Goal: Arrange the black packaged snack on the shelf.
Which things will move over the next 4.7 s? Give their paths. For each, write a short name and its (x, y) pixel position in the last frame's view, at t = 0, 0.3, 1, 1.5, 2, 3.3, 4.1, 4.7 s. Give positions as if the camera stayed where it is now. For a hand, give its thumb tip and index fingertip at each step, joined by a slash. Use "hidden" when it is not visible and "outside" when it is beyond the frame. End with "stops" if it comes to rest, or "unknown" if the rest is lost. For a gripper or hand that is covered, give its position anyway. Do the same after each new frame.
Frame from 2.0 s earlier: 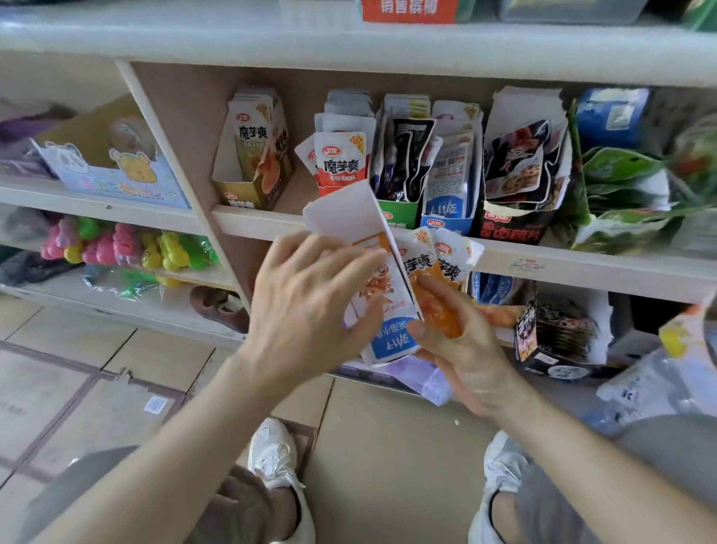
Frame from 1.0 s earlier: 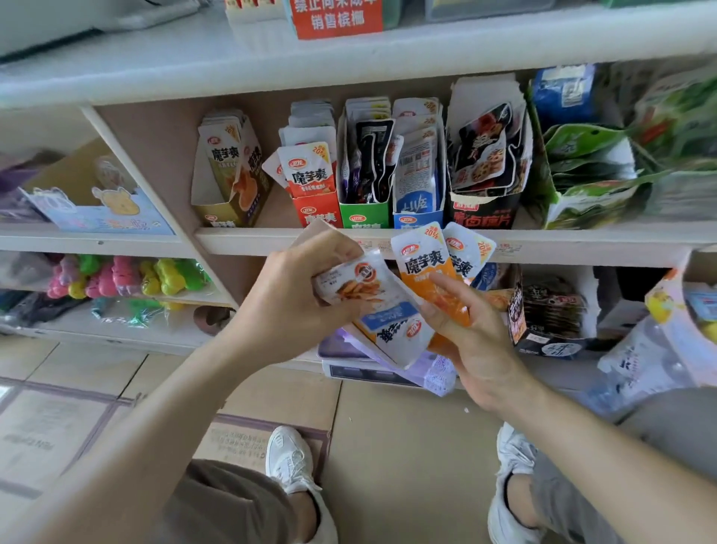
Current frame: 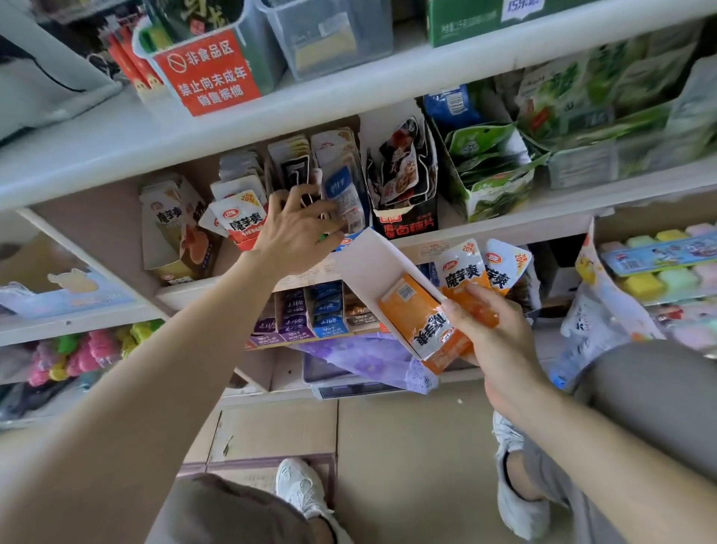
orange and white display box: (398, 297) (397, 296) (358, 305) (349, 320) (358, 324) (363, 327) (390, 339) (403, 366)
pair of orange snack packets: (476, 286) (475, 285) (431, 296) (419, 278) (373, 310) (404, 367) (431, 267) (406, 272)
small stack of orange snack packets: (419, 316) (415, 314) (373, 331) (351, 344) hidden hidden (390, 360) (398, 381)
left hand: (341, 232)/(342, 225) (328, 233)/(339, 214) (365, 346)/(336, 298) (349, 353)/(316, 306) (375, 354)/(335, 307) (373, 366)/(332, 315) (381, 375)/(366, 322) (381, 385)/(381, 348)
right hand: (445, 300)/(459, 281) (449, 299)/(460, 280) (409, 325)/(413, 304) (428, 308)/(439, 259) (382, 329)/(386, 292) (406, 382)/(404, 358) (435, 283)/(429, 275) (406, 299)/(410, 280)

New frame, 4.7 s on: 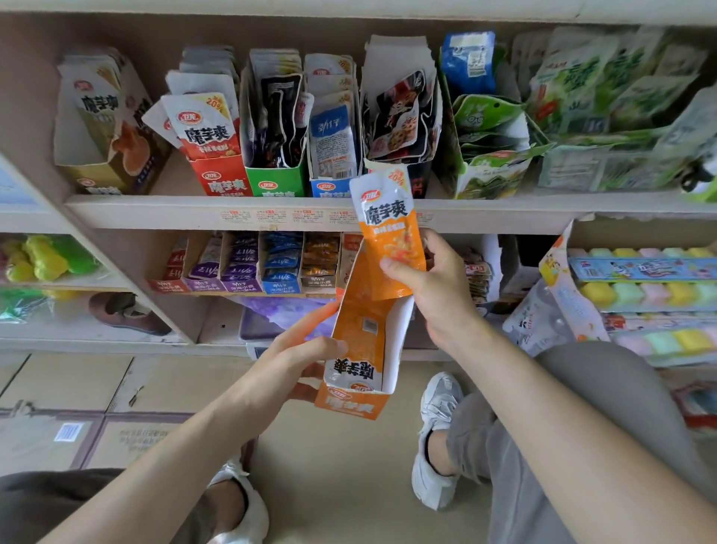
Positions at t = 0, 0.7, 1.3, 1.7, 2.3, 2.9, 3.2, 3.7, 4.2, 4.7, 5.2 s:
orange and white display box: (365, 333) (367, 351) (362, 336) (351, 325) (329, 313) (308, 354) (301, 372) (298, 379) (302, 384) (297, 367) (302, 383)
pair of orange snack packets: (389, 233) (380, 312) (379, 285) (358, 276) (314, 268) (275, 323) (260, 346) (253, 345) (257, 351) (250, 325) (252, 337)
small stack of orange snack packets: (357, 348) (346, 384) (347, 365) (342, 350) (343, 348) (341, 394) (336, 412) (319, 416) (327, 421) (323, 404) (321, 416)
left hand: (341, 349)/(343, 311) (337, 361)/(347, 326) (332, 348)/(338, 309) (330, 342)/(333, 304) (334, 360)/(307, 304) (348, 441)/(357, 367) (319, 475)/(358, 376) (321, 468)/(335, 393) (325, 429)/(352, 382) (305, 403)/(312, 395) (317, 418)/(352, 384)
right hand: (382, 262)/(391, 243) (410, 252)/(397, 227) (412, 260)/(409, 250) (389, 255)/(395, 234) (362, 313)/(346, 278) (345, 357)/(317, 323) (337, 372)/(310, 336) (332, 376)/(309, 339) (332, 380)/(309, 344) (330, 368)/(313, 334) (330, 374)/(308, 338)

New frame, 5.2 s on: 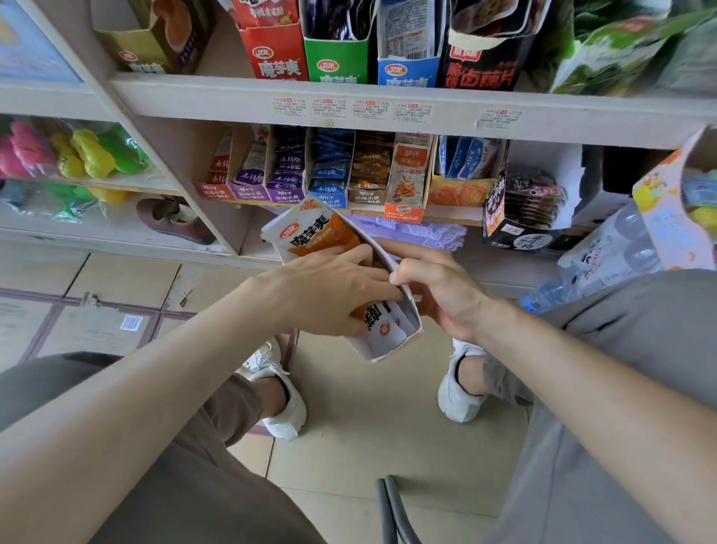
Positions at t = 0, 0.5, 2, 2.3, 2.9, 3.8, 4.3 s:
orange and white display box: (361, 286) (367, 255) (81, 2) outside outside outside outside
pair of orange snack packets: (314, 232) (318, 179) outside outside outside outside outside
small stack of orange snack packets: (379, 320) (358, 289) (185, 12) (199, 4) outside outside outside
left hand: (370, 323)/(406, 295) (363, 294)/(372, 282) (193, 108)/(96, 9) (170, 60)/(126, 0) (188, 52)/(179, 29) (282, 88)/(266, 6) (265, 44)/outside
right hand: (389, 280)/(364, 245) (391, 256)/(369, 253) outside/(162, 19) outside/(174, 26) (280, 98)/(266, 34) (385, 108)/(380, 43) (341, 86)/outside

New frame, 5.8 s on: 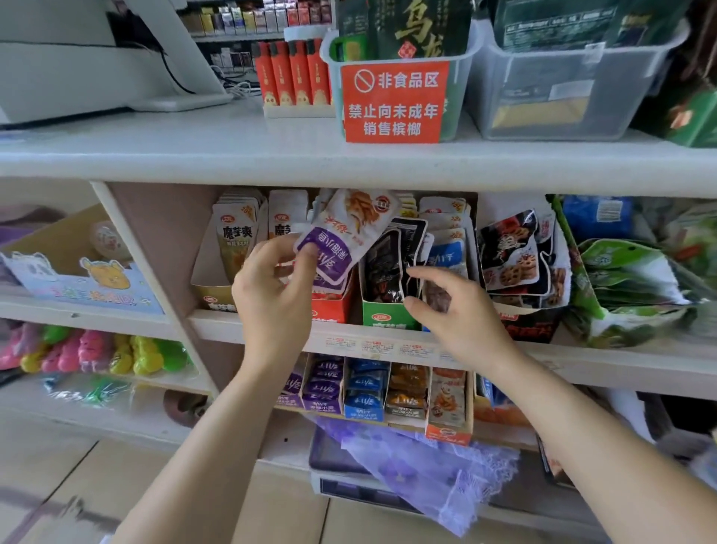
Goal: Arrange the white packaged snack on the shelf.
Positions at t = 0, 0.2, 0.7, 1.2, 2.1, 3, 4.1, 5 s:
purple and white snack packet: (350, 233) (362, 261) (389, 343) (365, 428) (333, 390) (335, 390) (324, 372) (324, 372)
purple and white snack packet: (322, 224) (331, 253) (323, 360) (296, 379) (264, 401) (291, 373) stops
left hand: (305, 245)/(311, 253) (307, 268)/(311, 277) (341, 313)/(348, 319) (331, 420)/(329, 408) (249, 400)/(239, 401) (310, 413)/(303, 394) (311, 429)/(317, 391) (391, 342)/(387, 290)
right hand: (406, 299)/(405, 268) (420, 285)/(437, 239) (407, 352)/(397, 302) (380, 430)/(396, 433) (350, 381)/(353, 380) (345, 371)/(348, 369) (368, 444)/(359, 420) (440, 283)/(442, 249)

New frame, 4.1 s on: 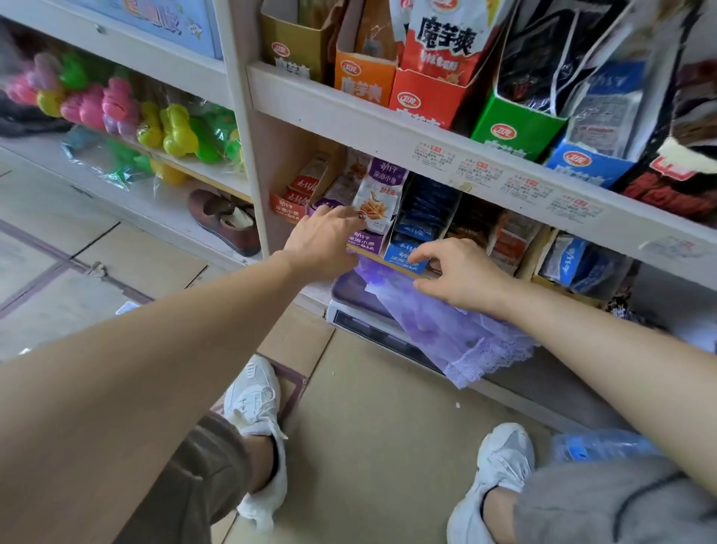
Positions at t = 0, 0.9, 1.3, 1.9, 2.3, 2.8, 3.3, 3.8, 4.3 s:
black and white lotus root snack packet: hidden hidden hidden hidden hidden (566, 14) (567, 115) (691, 138) outside
black and white lotus root snack packet: hidden hidden hidden hidden hidden (551, 77) (569, 163) outside outside
black snack packet with barcode: (543, 58) (543, 58) (542, 41) (546, 32) outside (580, 8) (602, 126) outside outside
left hand: (353, 255)/(365, 222) (505, 165)/(528, 93) (556, 85)/(526, 17) (559, 45)/(541, 43) outside outside/(543, 19) (607, 116)/(570, 108) (700, 124)/(658, 124) outside
right hand: (416, 281)/(409, 259) (615, 97)/(644, 42) (578, 80)/outside (609, 97)/(620, 17) (573, 69)/(608, 1) (615, 62)/outside (624, 155)/(633, 117) outside outside

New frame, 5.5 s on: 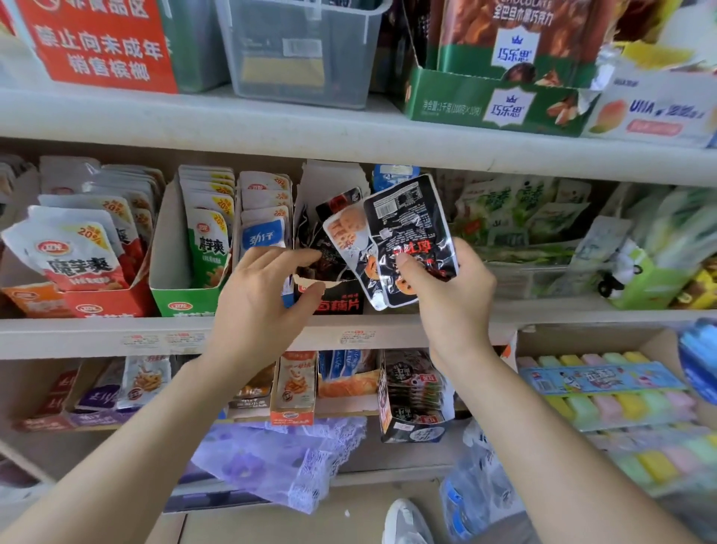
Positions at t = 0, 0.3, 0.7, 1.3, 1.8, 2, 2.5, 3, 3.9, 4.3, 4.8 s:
blue and white snack packet: (263, 241) (263, 241) (263, 241) (263, 241) (263, 241) (263, 241) (265, 252) (254, 272) (271, 257) (279, 242) (279, 242)
black and white lotus root snack packet: (358, 249) (329, 238) (341, 221) (334, 238) (306, 256) hidden hidden hidden hidden hidden hidden
black snack packet with barcode: (410, 239) (388, 237) (413, 241) (416, 241) (332, 230) (318, 234) (329, 236) stops
blue konjac snack packet: (394, 176) (394, 176) (394, 176) (394, 176) (394, 176) (394, 176) (394, 176) (394, 176) (394, 176) (394, 176) (423, 230)
left hand: (317, 281)/(315, 251) (341, 268)/(330, 239) (323, 251)/(326, 230) (329, 279)/(329, 268) (262, 300)/(258, 277) (237, 304)/(227, 272) (283, 265)/(276, 212) (241, 252)/(236, 244) (268, 246)/(271, 199) (398, 217)/(386, 165) (392, 255)/(401, 251)
right hand: (403, 255)/(415, 239) (384, 249)/(389, 233) (410, 249)/(411, 239) (418, 260)/(431, 224) (326, 256)/(343, 228) (300, 278)/(330, 239) (309, 296)/(337, 248) (308, 299)/(336, 254) (326, 301)/(337, 245) (400, 273)/(415, 238) (409, 281)/(417, 251)

